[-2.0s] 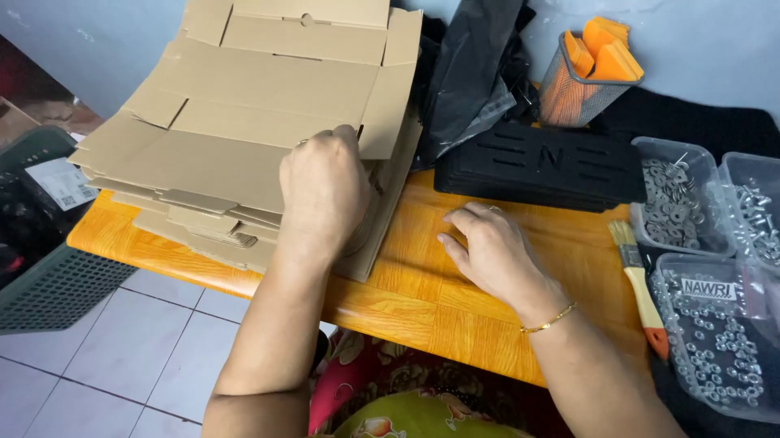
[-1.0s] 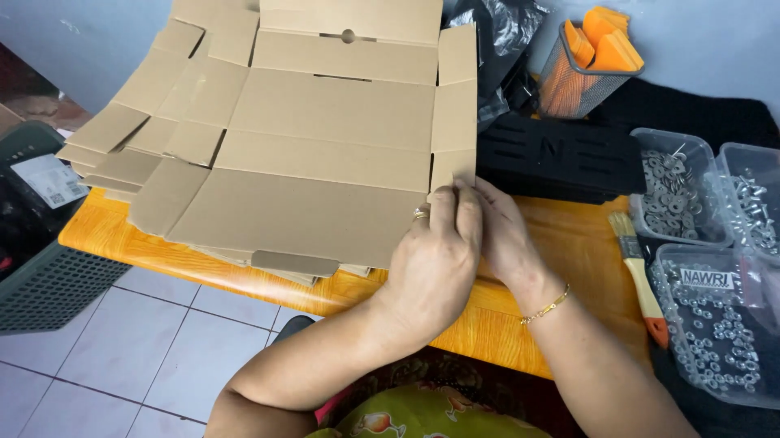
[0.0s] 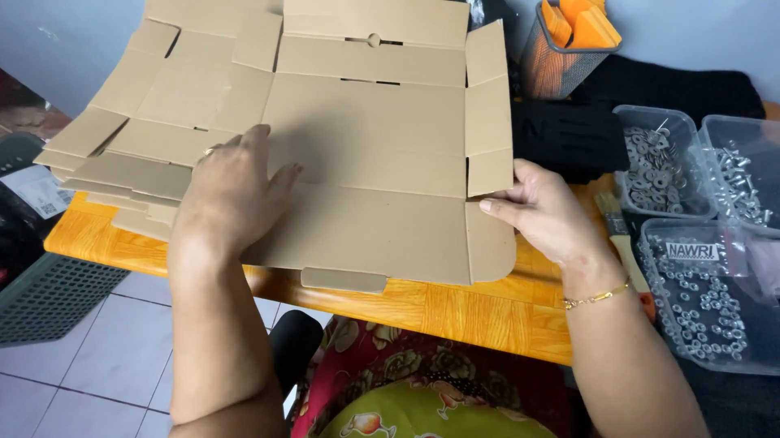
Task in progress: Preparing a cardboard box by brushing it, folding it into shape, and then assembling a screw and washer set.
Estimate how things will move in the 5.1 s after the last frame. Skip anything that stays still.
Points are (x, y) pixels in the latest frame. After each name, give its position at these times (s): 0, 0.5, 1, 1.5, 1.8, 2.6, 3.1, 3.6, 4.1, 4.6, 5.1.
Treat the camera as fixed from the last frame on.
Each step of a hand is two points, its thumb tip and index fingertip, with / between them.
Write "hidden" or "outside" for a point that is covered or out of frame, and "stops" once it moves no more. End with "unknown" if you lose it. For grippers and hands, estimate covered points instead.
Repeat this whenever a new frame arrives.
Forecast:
brown die-cut cardboard box: (366, 124) (413, 140) (433, 164) (498, 147) (510, 156) (508, 146) (518, 134) (506, 142) (493, 140) (487, 118) (483, 120)
paintbrush with orange-tipped handle: (625, 253) (625, 253) (625, 253) (625, 253) (625, 253) (625, 253) (625, 253) (625, 253) (625, 253) (634, 235) (635, 236)
left hand: (293, 167)/(265, 135) (306, 173)/(271, 126) (311, 187)/(286, 169) (360, 176)/(353, 138) (389, 189)/(375, 134) (415, 165)/(393, 138) (400, 138)/(396, 110) (385, 177)/(391, 115) (376, 181)/(376, 111) (373, 167)/(360, 109) (372, 174)/(363, 107)
right hand: (484, 207)/(477, 171) (532, 231)/(539, 188) (562, 252)/(552, 210) (619, 263)/(626, 222) (640, 261)/(636, 220) (641, 249)/(650, 211) (650, 243)/(657, 206) (613, 249)/(631, 208) (673, 230)/(673, 216) (621, 268)/(637, 269) (629, 251)/(656, 251)

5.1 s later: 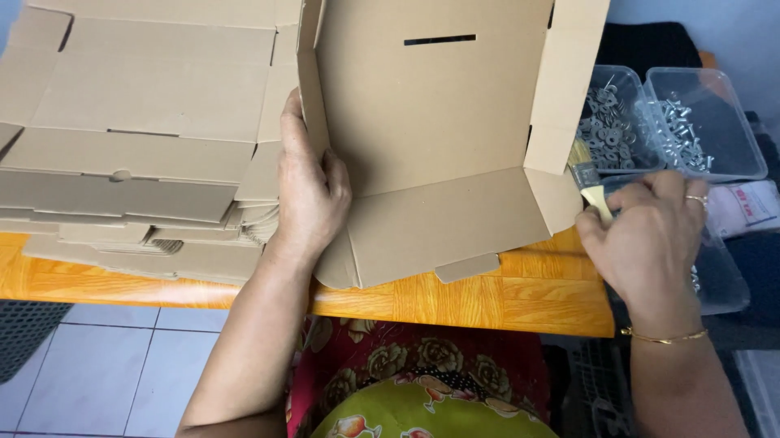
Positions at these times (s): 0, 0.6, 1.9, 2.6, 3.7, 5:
brown die-cut cardboard box: (431, 91) (444, 89) (456, 93) (460, 96) (465, 96) (465, 101)
paintbrush with orange-tipped handle: (597, 201) (574, 209) (401, 305) (589, 240) (569, 205) (438, 226)
left hand: (320, 162)/(297, 88) (335, 157)/(301, 90) (343, 147)/(321, 89) (349, 150)/(341, 110) (349, 149)/(340, 98) (348, 135)/(348, 109)
right hand: (590, 212)/(615, 208) (586, 226)/(575, 206) (408, 311)/(397, 298) (595, 259)/(594, 243) (567, 229)/(581, 202) (456, 249)/(454, 229)

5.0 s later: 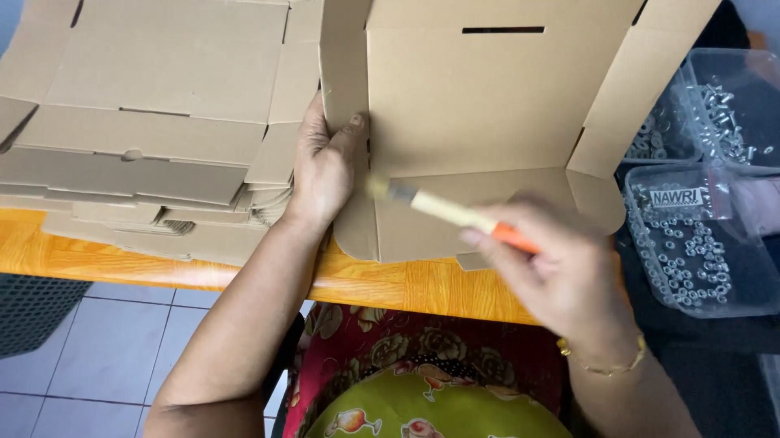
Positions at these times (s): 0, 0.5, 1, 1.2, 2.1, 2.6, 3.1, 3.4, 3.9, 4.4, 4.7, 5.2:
paintbrush with orange-tipped handle: (453, 214) (392, 170) (418, 256) (594, 130) (653, 283) (670, 261) (457, 189) (603, 36) (419, 110) (499, 178) (584, 185) (577, 193)
left hand: (361, 118)/(362, 90) (339, 135)/(351, 120) (347, 138)/(356, 105) (354, 141)/(357, 92) (350, 136)/(352, 107) (352, 136)/(352, 109) (353, 139)/(359, 105) (354, 141)/(361, 90) (351, 143)/(352, 88) (351, 139)/(348, 85) (350, 139)/(355, 94) (351, 136)/(354, 95)
right hand: (471, 239)/(469, 218) (411, 208)/(406, 180) (424, 270)/(415, 257) (594, 166)/(608, 149) (647, 292)/(650, 270) (660, 274)/(662, 237) (468, 217)/(465, 186) (586, 69)/(617, 31) (443, 137)/(421, 110) (511, 205)/(505, 181) (603, 206)/(597, 185) (575, 211)/(584, 189)

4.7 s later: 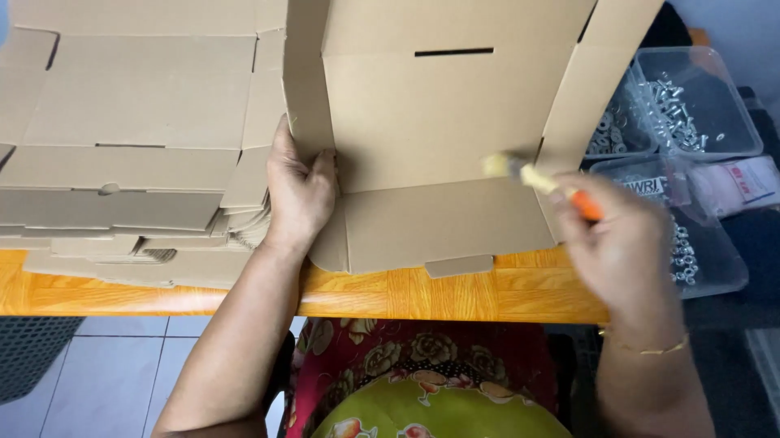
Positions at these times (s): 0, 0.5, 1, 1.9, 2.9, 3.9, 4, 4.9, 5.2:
paintbrush with orange-tipped handle: (545, 184) (536, 191) (583, 118) (445, 127) (435, 246) (601, 114) (621, 64) (676, 303) (689, 340)
left hand: (322, 156)/(323, 113) (323, 153)/(322, 115) (323, 156)/(324, 114) (324, 158)/(323, 113) (324, 152)/(322, 115) (321, 153)/(319, 115) (322, 152)/(319, 117) (310, 147)/(287, 100) (304, 147)/(284, 100)
right hand: (564, 202)/(556, 183) (536, 209)/(542, 187) (578, 138)/(590, 117) (455, 164)/(454, 134) (440, 278)/(428, 247) (599, 151)/(612, 127) (602, 95)/(620, 63) (699, 314)/(677, 292) (723, 391)/(700, 350)

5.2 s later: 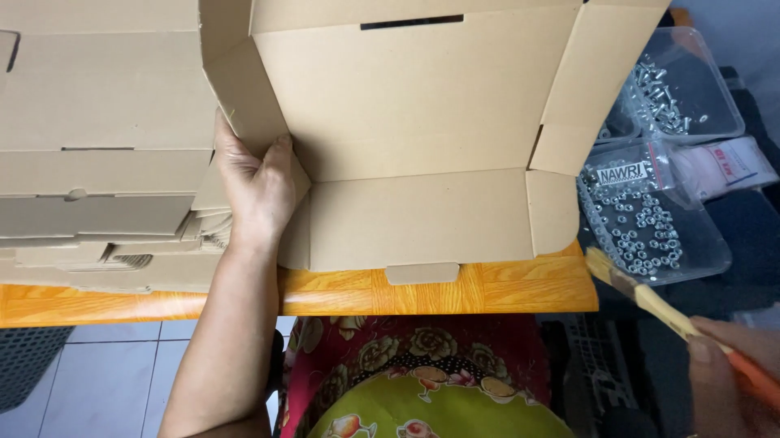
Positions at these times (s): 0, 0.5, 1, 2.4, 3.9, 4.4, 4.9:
brown die-cut cardboard box: (412, 83) (414, 85) (404, 76) (465, 84) (433, 109) (411, 70) (442, 104)
paintbrush with orange-tipped handle: (676, 321) (596, 320) (547, 256) hidden (537, 249) stops
left hand: (280, 141)/(255, 93) (283, 144)/(263, 100) (281, 147)/(257, 104) (203, 112)/(239, 47) (308, 154)/(318, 135) (311, 169)/(297, 121) (330, 172)/(313, 148)
right hand: (711, 370)/(688, 330) (593, 309)/(582, 284) (526, 260)/(557, 221) (617, 224)/(646, 170) (577, 190)/(613, 91) (590, 145)/(596, 121) (526, 139)/(622, 61)

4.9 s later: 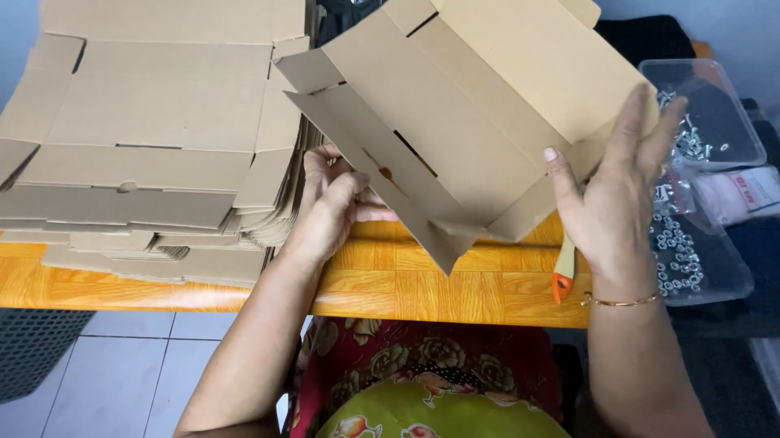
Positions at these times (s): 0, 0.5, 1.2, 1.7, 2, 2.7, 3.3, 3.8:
brown die-cut cardboard box: (469, 122) (473, 123) (449, 173) (470, 155) (462, 156) (463, 181) stops
left hand: (360, 180)/(344, 157) (382, 188)/(360, 157) (275, 189)/(298, 127) (307, 168)/(301, 189) (341, 176)/(311, 150) (361, 206)/(363, 206) (381, 230)/(376, 228) (381, 229)/(381, 226)
right hand: (547, 158)/(644, 88) (419, 288)/(446, 222) (601, 317)/(586, 294) (597, 226)/(647, 176) (584, 222)/(606, 186) (538, 265)/(570, 225) (582, 267)/(629, 232) (585, 255)/(594, 222)

